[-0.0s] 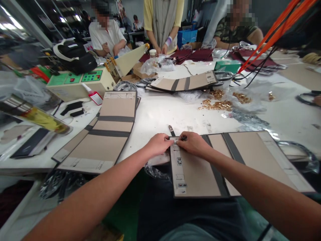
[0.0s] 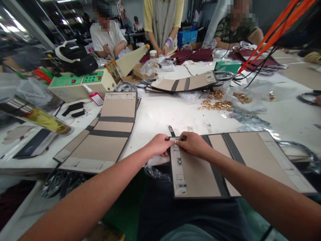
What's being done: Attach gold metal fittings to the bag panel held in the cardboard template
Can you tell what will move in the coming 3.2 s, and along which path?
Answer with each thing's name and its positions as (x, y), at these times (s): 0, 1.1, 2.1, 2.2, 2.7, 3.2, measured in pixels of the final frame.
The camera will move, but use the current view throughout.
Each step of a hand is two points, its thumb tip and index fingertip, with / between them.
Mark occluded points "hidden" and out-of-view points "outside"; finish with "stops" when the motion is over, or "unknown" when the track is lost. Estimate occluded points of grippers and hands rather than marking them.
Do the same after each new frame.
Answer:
small hand tool with olive handle: (183, 137) (181, 137) (170, 137) (168, 134) (164, 138) (167, 131)
right hand: (178, 143)/(181, 143) (188, 114)/(194, 126) (167, 120)/(176, 130) (162, 118)/(172, 129) (160, 119)/(171, 132) (168, 116)/(177, 130)

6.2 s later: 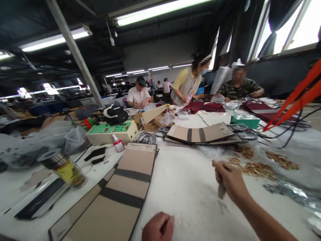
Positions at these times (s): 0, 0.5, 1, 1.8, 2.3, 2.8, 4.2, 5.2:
beige bag panel with black stripes and wrapped handles: (126, 187) (133, 165) (143, 180) (173, 224) outside outside outside outside
small hand tool with olive handle: (222, 187) (226, 195) (227, 194) outside outside outside outside outside
right hand: (212, 161)/(216, 171) (212, 189)/(216, 196) (217, 189)/(219, 194) outside outside outside outside outside

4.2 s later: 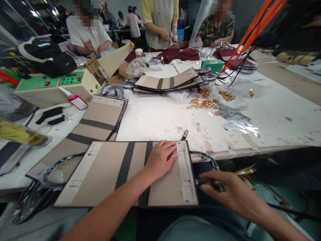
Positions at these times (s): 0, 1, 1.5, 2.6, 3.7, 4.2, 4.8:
beige bag panel with black stripes and wrapped handles: (136, 173) (136, 170) (137, 168) (139, 159) (134, 169) stops
small hand tool with olive handle: (217, 185) (191, 159) (188, 159) (267, 131) (261, 141) (219, 147) (194, 150)
small silver metal backing plate: hidden hidden hidden hidden (241, 128) (201, 140) (177, 141)
left hand: (176, 153)/(178, 148) (178, 161)/(177, 145) (178, 160)/(179, 145) (176, 156)/(178, 142) (177, 161)/(177, 145) (178, 163)/(177, 146) (178, 164)/(176, 147)
right hand: (201, 185)/(199, 179) (186, 156)/(184, 146) (185, 155)/(185, 151) (257, 133)/(255, 131) (240, 128)/(243, 128) (202, 138)/(203, 136) (180, 144)/(179, 141)

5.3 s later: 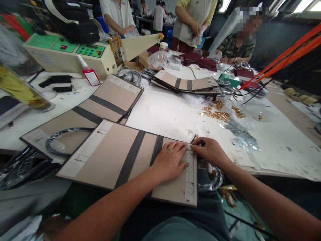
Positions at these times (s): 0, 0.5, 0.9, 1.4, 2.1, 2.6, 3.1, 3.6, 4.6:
small hand tool with olive handle: (206, 157) (200, 147) (199, 148) (209, 144) (197, 144) (192, 142) (198, 141) (209, 142) (208, 162)
left hand: (188, 164)/(188, 147) (189, 164)/(189, 146) (188, 164)/(189, 147) (188, 164)/(189, 146) (189, 163)/(189, 145) (188, 164)/(188, 146) (188, 164)/(188, 146) (189, 163)/(188, 146) (186, 195)/(192, 164)
right hand: (194, 147)/(193, 148) (194, 148)/(193, 149) (193, 150)/(193, 150) (222, 123)/(223, 139) (201, 127)/(205, 142) (193, 126)/(199, 144) (202, 128)/(206, 145) (194, 138)/(202, 150) (198, 163)/(202, 169)

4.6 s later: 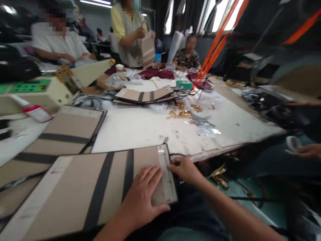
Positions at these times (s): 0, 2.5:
small hand tool with olive handle: (177, 163) (176, 139)
right hand: (168, 168)/(173, 172) (172, 145)/(170, 145)

